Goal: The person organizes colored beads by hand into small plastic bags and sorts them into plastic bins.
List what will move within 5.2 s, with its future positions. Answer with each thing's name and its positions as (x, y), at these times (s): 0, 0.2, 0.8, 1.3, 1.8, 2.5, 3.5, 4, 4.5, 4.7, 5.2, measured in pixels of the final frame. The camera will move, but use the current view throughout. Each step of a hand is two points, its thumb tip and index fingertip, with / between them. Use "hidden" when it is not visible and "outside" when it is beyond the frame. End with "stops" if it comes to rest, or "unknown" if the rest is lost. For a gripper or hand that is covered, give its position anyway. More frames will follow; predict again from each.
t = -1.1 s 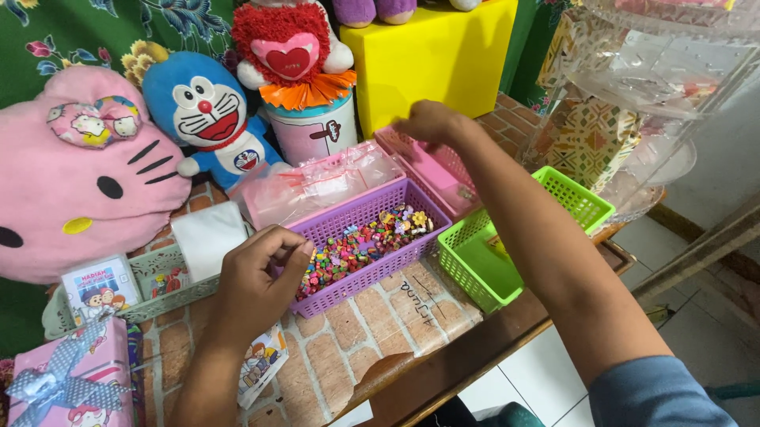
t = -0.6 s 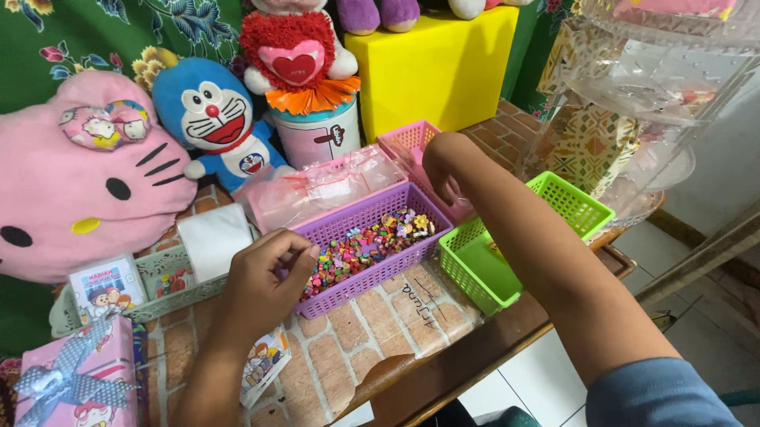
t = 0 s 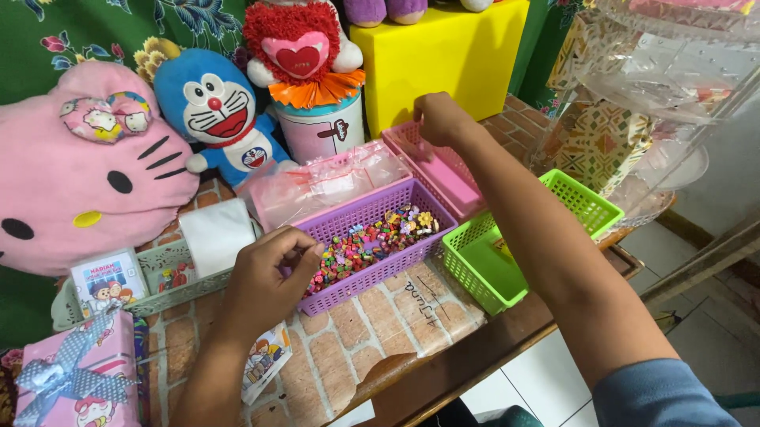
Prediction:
small clear plastic bag of beads: (425, 146) (418, 146) (410, 154) hidden hidden (399, 156) (405, 143) (404, 143) (403, 142) (403, 142) hidden
left hand: (316, 250)/(319, 262) (315, 247)/(316, 261) (311, 247)/(314, 260) (310, 245)/(313, 260) (315, 247)/(317, 263) (387, 165)/(382, 161) (392, 141)/(404, 143) (396, 140)/(396, 142) (393, 139)/(395, 144) (395, 138)/(398, 142) (404, 145)/(402, 150)
right hand: (425, 126)/(415, 122) (410, 127)/(411, 120) (390, 140)/(400, 146) (390, 138)/(407, 159) (390, 144)/(400, 151) (398, 142)/(404, 147) (411, 161)/(405, 150) (406, 157)/(402, 151) (406, 163)/(408, 155) (400, 158)/(400, 149) (399, 161)/(392, 154)

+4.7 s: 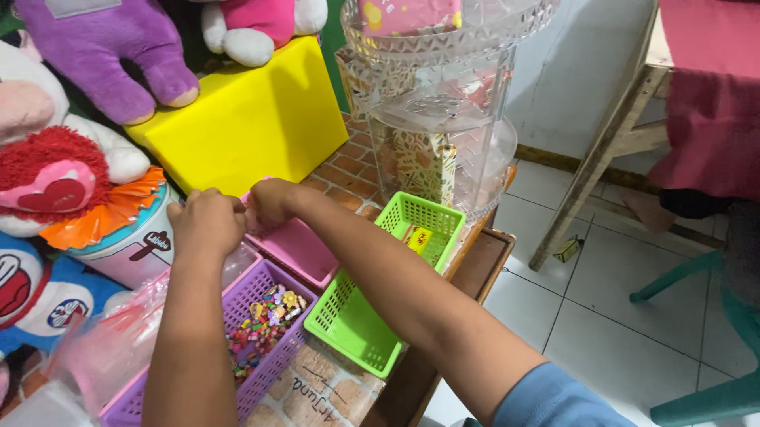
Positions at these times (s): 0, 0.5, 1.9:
left hand: (236, 212)/(245, 212) (245, 219)/(250, 221) (244, 212)/(233, 223)

